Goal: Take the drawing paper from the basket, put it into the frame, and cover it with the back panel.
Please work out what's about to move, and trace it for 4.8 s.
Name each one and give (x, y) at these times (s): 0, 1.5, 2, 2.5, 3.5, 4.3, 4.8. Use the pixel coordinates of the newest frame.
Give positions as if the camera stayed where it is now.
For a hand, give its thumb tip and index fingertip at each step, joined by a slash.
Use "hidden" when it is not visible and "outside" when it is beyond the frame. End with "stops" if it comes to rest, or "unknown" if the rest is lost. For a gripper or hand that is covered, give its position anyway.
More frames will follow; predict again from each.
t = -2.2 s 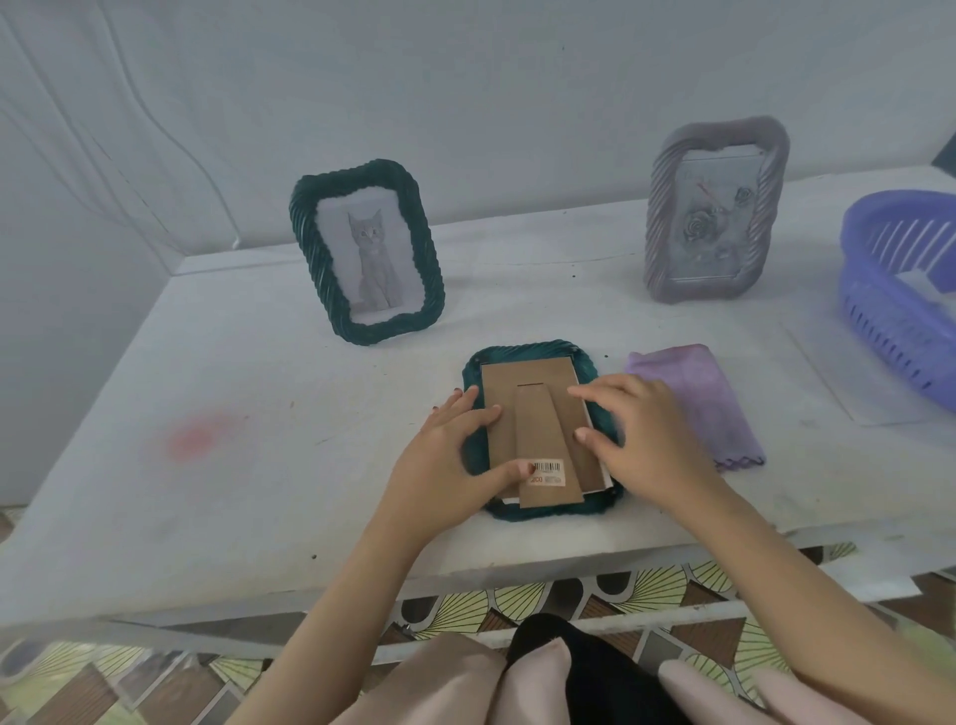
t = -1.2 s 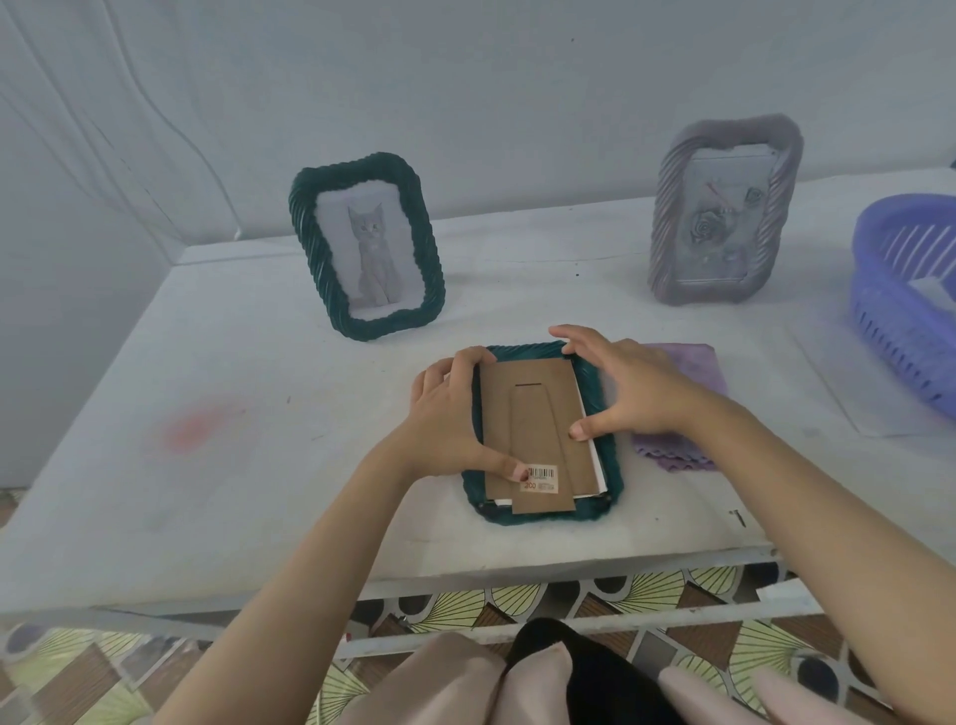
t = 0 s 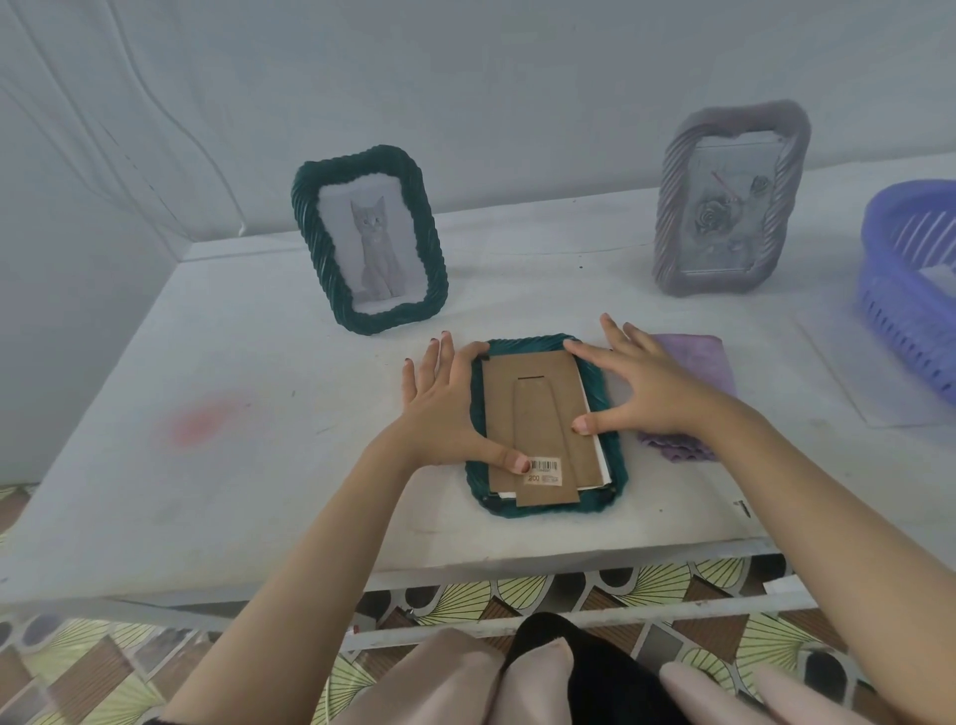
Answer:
green frame with leaf drawing: (544, 425) (544, 425) (544, 425) (544, 425) (544, 425) (555, 402) (505, 426)
left hand: (531, 463)/(489, 345) (510, 493)/(525, 426) (510, 491)/(528, 428) (511, 495)/(531, 430) (506, 497)/(530, 427) (523, 354)/(507, 302) (440, 398)/(428, 345)
right hand: (570, 427)/(563, 334) (594, 499)/(560, 423) (585, 486)/(576, 435) (579, 483)/(568, 433) (595, 474)/(581, 406) (595, 391)/(597, 324) (583, 406)/(581, 362)

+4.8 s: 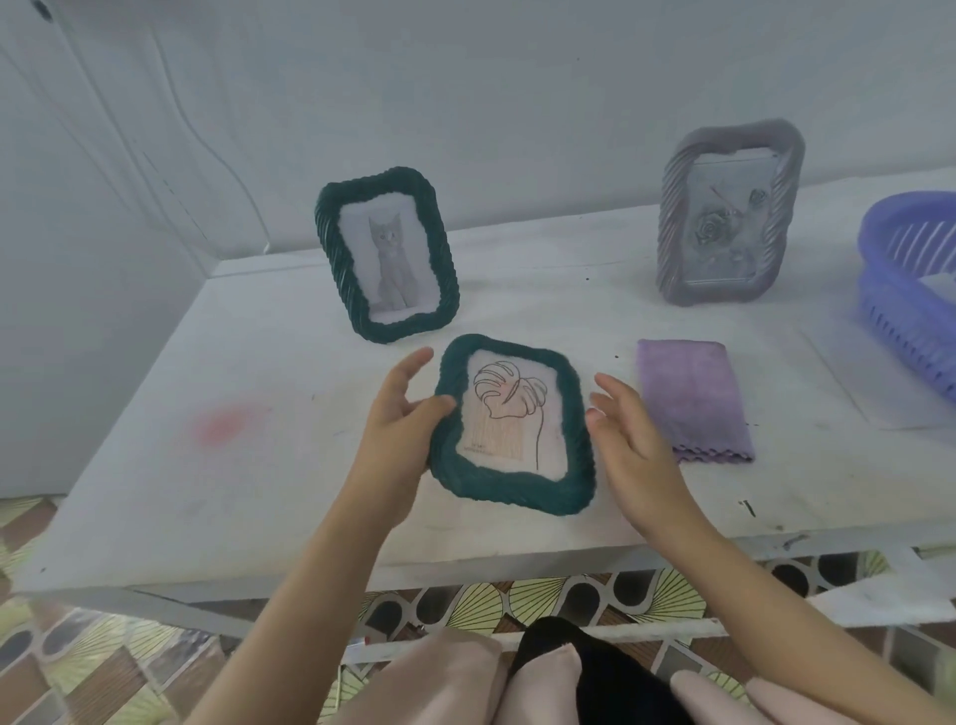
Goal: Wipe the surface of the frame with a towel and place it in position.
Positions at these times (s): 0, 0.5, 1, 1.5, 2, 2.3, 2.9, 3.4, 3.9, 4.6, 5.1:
green frame with leaf drawing: (512, 423) (540, 415) (542, 418) (542, 418) (536, 418) (536, 418) (537, 417) (538, 420) (542, 418) (539, 417) (535, 399)
purple towel: (695, 399) (695, 399) (674, 366) (672, 353) (534, 403) (527, 380) (522, 383) (544, 368) (594, 393) (698, 396) (698, 396)
left hand: (451, 397)/(440, 348) (485, 418)/(469, 372) (525, 484)/(489, 379) (527, 499)/(490, 380) (526, 499)/(485, 381) (528, 494)/(483, 382) (529, 495)/(486, 382) (526, 495)/(482, 380) (526, 494)/(481, 381) (511, 457)/(479, 381) (510, 455)/(467, 361)
right hand: (587, 405)/(586, 363) (604, 407)/(606, 364) (638, 383)/(657, 353) (677, 372)/(669, 329) (530, 439)/(518, 392) (525, 413)/(508, 374) (520, 421)/(501, 375) (556, 388)/(538, 355) (612, 417)/(594, 385) (591, 402)/(601, 356) (591, 409)/(590, 347)

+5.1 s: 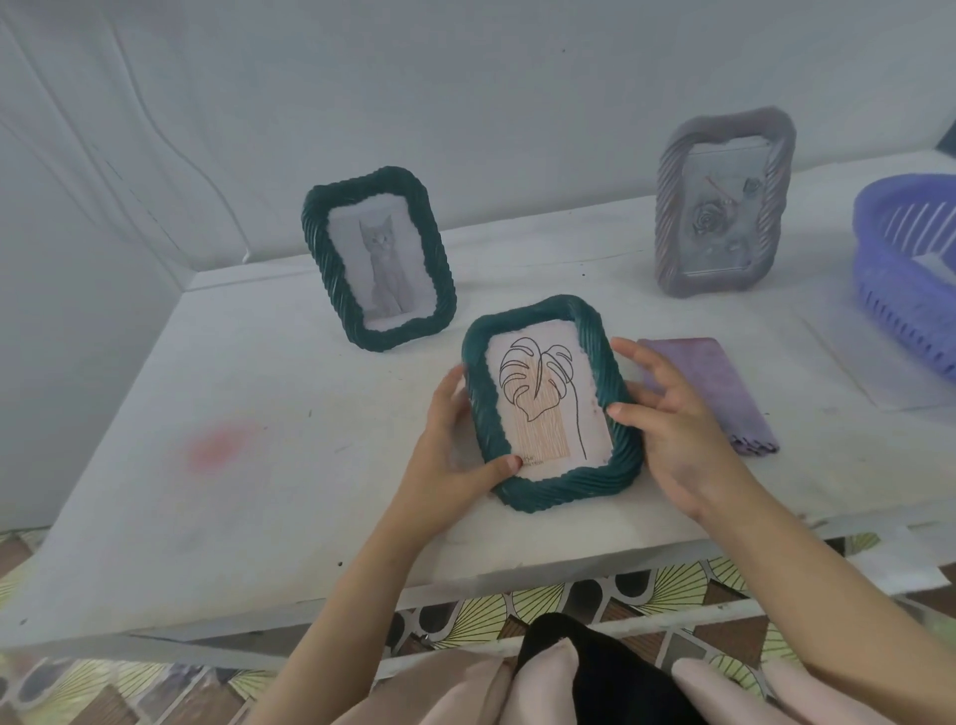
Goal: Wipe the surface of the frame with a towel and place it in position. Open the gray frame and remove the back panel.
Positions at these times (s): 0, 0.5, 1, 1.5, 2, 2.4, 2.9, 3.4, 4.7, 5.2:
green frame with leaf drawing: (550, 402) (560, 384) (587, 295) (565, 212) (552, 218) stops
gray picture frame: (724, 202) (724, 202) (724, 202) (724, 202) (724, 202) (724, 202) (724, 202) (719, 200) (597, 345) (550, 414)
brown cardboard back panel: hidden hidden hidden hidden hidden hidden hidden hidden (599, 337) (544, 413)
left hand: (528, 461)/(475, 366) (515, 436)/(449, 315) (542, 356)/(491, 219) (527, 265)/(487, 144) (516, 265)/(486, 151) (525, 276)/(481, 170) (667, 242)/(666, 158) (654, 235)/(659, 140) (512, 322)/(538, 267) (537, 419)/(478, 345)
right hand: (606, 409)/(602, 345) (618, 389)/(641, 285) (653, 254)/(677, 161) (619, 159)/(606, 114) (611, 153)/(590, 129) (611, 164)/(615, 135) (762, 208)/(803, 147) (784, 204)/(806, 133) (663, 313)/(665, 265) (605, 385)/(605, 328)

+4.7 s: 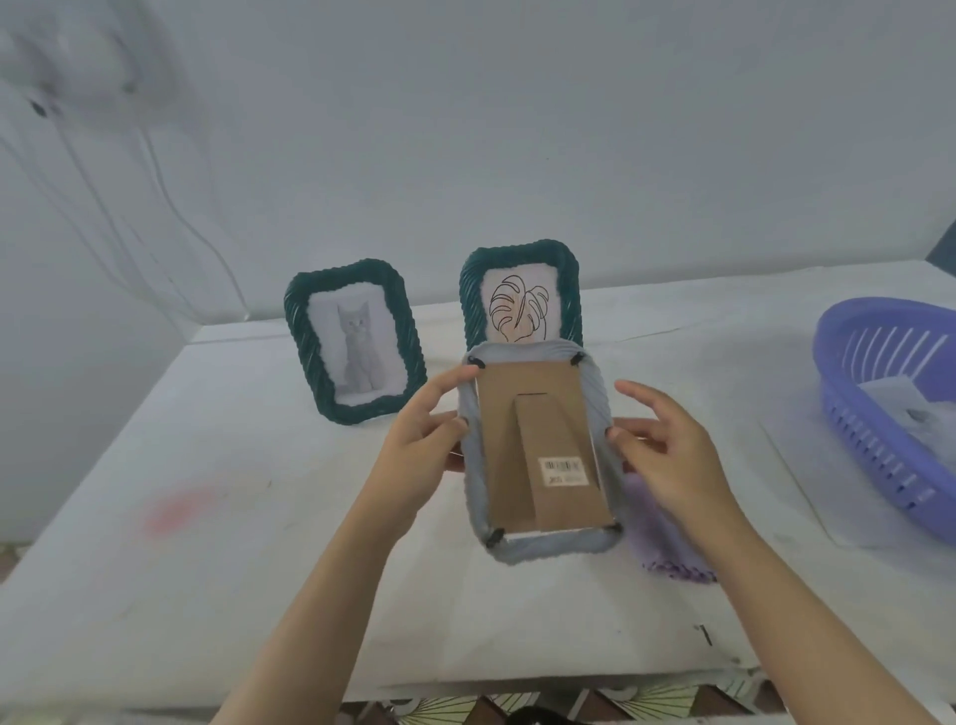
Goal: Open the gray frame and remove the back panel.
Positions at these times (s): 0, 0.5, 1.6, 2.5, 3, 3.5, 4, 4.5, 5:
gray picture frame: (541, 451) (492, 514) (493, 533) stops
brown cardboard back panel: (541, 445) (486, 513) (486, 534) stops
left hand: (456, 424)/(484, 374) (472, 523)/(427, 439) (478, 575)/(439, 451) (461, 582)/(468, 535) (453, 640)/(452, 608) (455, 641)/(461, 637) (476, 608)/(431, 510) (478, 605)/(434, 502) (481, 608)/(435, 503)
right hand: (607, 426)/(611, 379) (551, 489)/(557, 430) (493, 579)/(518, 447) (509, 620)/(506, 516) (549, 636)/(536, 596) (544, 633)/(539, 636) (501, 592)/(530, 499) (497, 594)/(544, 486) (501, 555)/(546, 464)

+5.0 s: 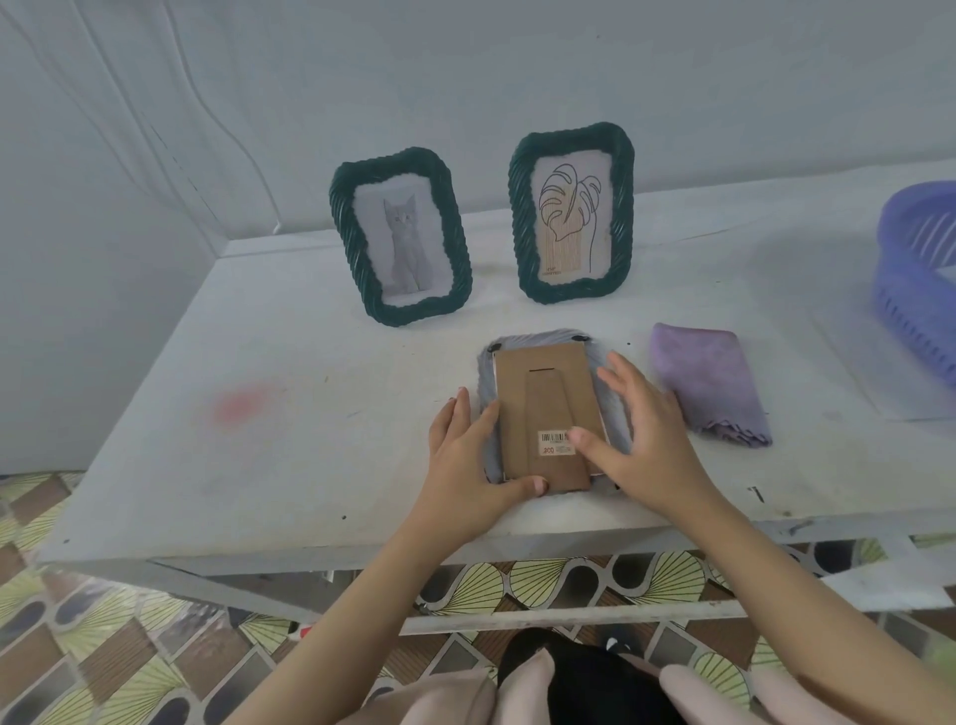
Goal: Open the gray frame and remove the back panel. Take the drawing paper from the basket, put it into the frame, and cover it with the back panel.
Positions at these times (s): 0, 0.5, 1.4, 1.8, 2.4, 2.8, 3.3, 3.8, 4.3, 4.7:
brown cardboard back panel: (550, 414) (550, 401) (419, 397) (408, 429) (395, 424) stops
white paper with rose drawing: hidden hidden (562, 397) (562, 397) (548, 416) (559, 403) (615, 365) (786, 333) (904, 353) (912, 358)
purple plastic basket: (919, 277) (919, 277) (919, 277) (919, 277) (919, 277) (919, 277) (919, 277) outside outside outside
left hand: (547, 474)/(495, 388) (553, 478)/(506, 385) (409, 458)/(408, 387) (385, 474)/(395, 413) (507, 476)/(502, 399) (506, 477)/(502, 397) (551, 388)/(564, 364) (725, 351)/(748, 317) (865, 356)/(863, 329) (883, 362)/(874, 336)
right hand: (565, 428)/(607, 345) (578, 408)/(609, 331) (447, 412)/(440, 362) (456, 419)/(444, 386) (565, 420)/(582, 368) (592, 396)/(599, 357) (655, 369)/(675, 324) outside outside outside

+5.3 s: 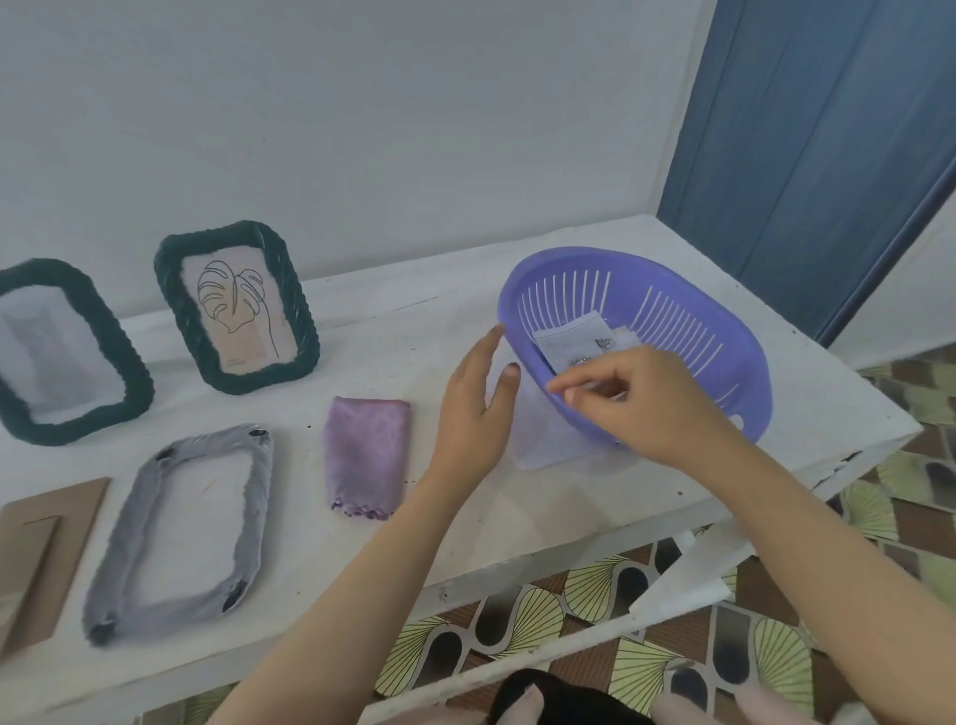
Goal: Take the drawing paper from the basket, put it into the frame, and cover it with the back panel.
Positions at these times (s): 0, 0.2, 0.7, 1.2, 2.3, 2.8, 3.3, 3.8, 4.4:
brown cardboard back panel: (42, 562) (42, 562) (42, 562) (42, 562) (42, 562) (42, 562) (42, 562) (50, 567) (71, 560)
white paper with flower sketch: (583, 345) (583, 345) (604, 362) (613, 280) (213, 474) (182, 523) (190, 529) stops
left hand: (512, 361)/(505, 320) (544, 363)/(533, 322) (548, 364)/(533, 321) (524, 321)/(528, 277) (174, 468)/(173, 445) (135, 517)/(137, 499) (143, 523)/(153, 489) (66, 513)/(79, 478) (50, 541)/outside
right hand: (567, 385)/(543, 387) (629, 332)/(606, 332) (647, 386)/(662, 349) (643, 300)/(675, 255) (262, 473)/(239, 461) (222, 513)/(210, 499) (217, 522)/(213, 496) (224, 523)/(228, 485) (224, 523)/(225, 486)

